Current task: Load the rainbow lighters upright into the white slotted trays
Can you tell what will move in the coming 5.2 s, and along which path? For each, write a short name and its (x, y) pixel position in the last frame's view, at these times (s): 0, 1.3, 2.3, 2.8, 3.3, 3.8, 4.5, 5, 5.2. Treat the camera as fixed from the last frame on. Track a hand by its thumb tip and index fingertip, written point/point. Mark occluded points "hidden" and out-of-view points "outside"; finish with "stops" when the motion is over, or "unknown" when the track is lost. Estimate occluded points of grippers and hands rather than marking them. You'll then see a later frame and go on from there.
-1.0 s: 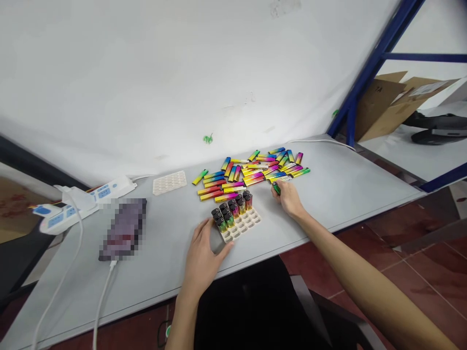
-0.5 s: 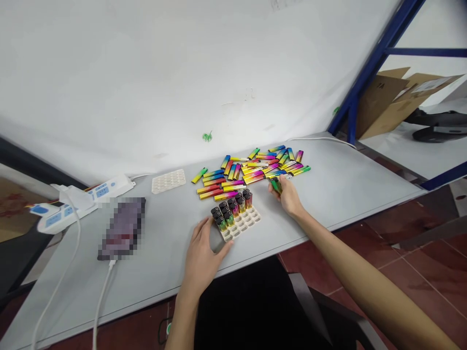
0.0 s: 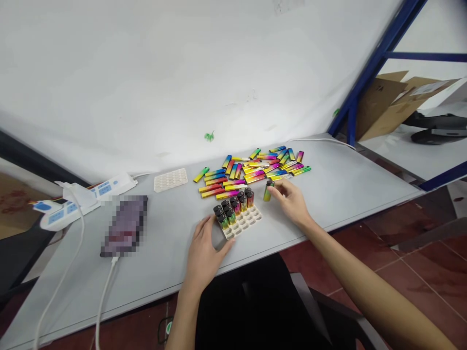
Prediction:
green-yellow rainbow lighter: (268, 191) (242, 212) (238, 211) stops
green-yellow rainbow lighter: (302, 170) (302, 170) (304, 169) (304, 174) (294, 179) (282, 185) (287, 185) (285, 182) (267, 198)
right hand: (269, 188)/(272, 192) (249, 213)/(248, 213) (288, 174)/(288, 172) (302, 176)/(304, 168) unknown

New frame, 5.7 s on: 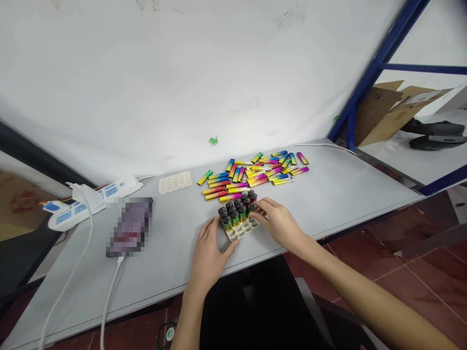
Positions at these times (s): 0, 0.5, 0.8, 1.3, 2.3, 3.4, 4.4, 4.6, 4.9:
green-yellow rainbow lighter: (286, 162) (285, 160) (285, 159) (290, 160) (271, 180) (272, 187) (259, 201) stops
right hand: (251, 212)/(251, 210) (281, 163)/(285, 171) (283, 162)/(292, 158) (287, 164)/(291, 163) (267, 176)/(269, 185) (272, 177)/(270, 196) (260, 201)/(261, 199) stops

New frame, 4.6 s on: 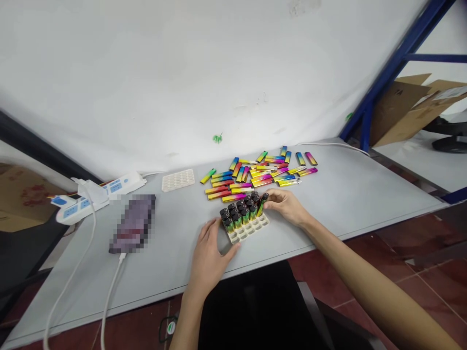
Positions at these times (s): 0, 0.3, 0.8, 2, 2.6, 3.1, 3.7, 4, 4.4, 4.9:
left hand: (235, 241)/(221, 218) (235, 241)/(221, 218) (235, 241)/(221, 218) (131, 225)/(130, 220) (144, 244)/(114, 239) (142, 246)/(118, 243) (142, 246)/(111, 245) (141, 246)/(108, 246) (140, 246)/(124, 242) (143, 246)/(113, 243)
right hand: (262, 206)/(264, 203) (262, 206)/(264, 202) (263, 207)/(271, 199) (267, 193)/(264, 205) (264, 195)/(267, 207) stops

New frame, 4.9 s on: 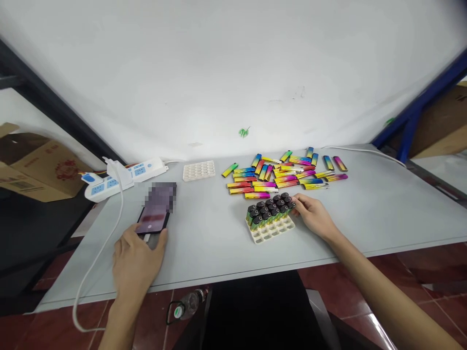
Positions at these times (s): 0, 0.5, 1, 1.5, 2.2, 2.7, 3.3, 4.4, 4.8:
blue-yellow rainbow lighter: (315, 186) (315, 186) (315, 186) (316, 187) (335, 193) (324, 199) (328, 202) (269, 233) (321, 191)
left hand: (165, 231)/(136, 225) (252, 247)/(234, 214) (261, 239)/(243, 209) (261, 238)/(241, 210) (260, 238)/(243, 210) (260, 238)/(242, 211) (261, 238)/(242, 211) (262, 242)/(246, 212) (258, 241)/(244, 212)
right hand: (290, 198)/(292, 210) (307, 193)/(300, 189) (333, 185)/(330, 177) (320, 192)/(321, 187) (326, 191)/(317, 193) (322, 189)/(320, 210) (323, 191)/(324, 211) (267, 235)/(265, 227) (316, 187)/(304, 188)

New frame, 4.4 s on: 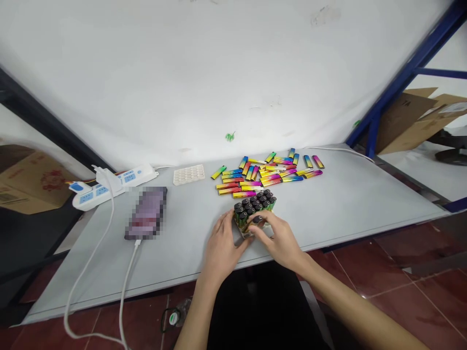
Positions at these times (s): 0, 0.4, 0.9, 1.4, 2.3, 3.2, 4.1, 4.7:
blue-yellow rainbow lighter: (252, 225) (295, 185) (256, 153) (231, 147) (229, 149) (234, 149) (233, 152) (235, 154)
left hand: (249, 236)/(233, 210) (246, 236)/(232, 210) (241, 236)/(231, 211) stops
right hand: (251, 228)/(250, 221) (292, 182)/(284, 185) (254, 146)/(259, 160) (233, 140)/(231, 148) (233, 142)/(229, 148) (236, 140)/(232, 146) (237, 143)/(232, 149) (238, 145)/(234, 151)

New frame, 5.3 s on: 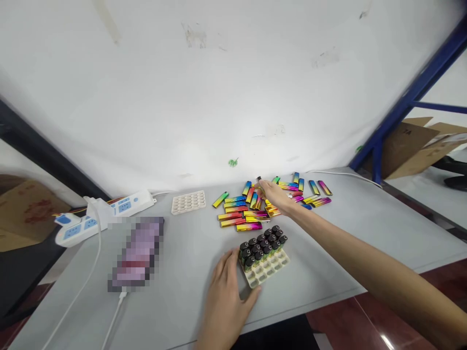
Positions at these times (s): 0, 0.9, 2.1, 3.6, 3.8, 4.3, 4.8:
blue-yellow rainbow lighter: (258, 185) (259, 272) (249, 268) stops
right hand: (259, 181)/(257, 189) (252, 276)/(259, 267) (312, 217)/(308, 212) unknown

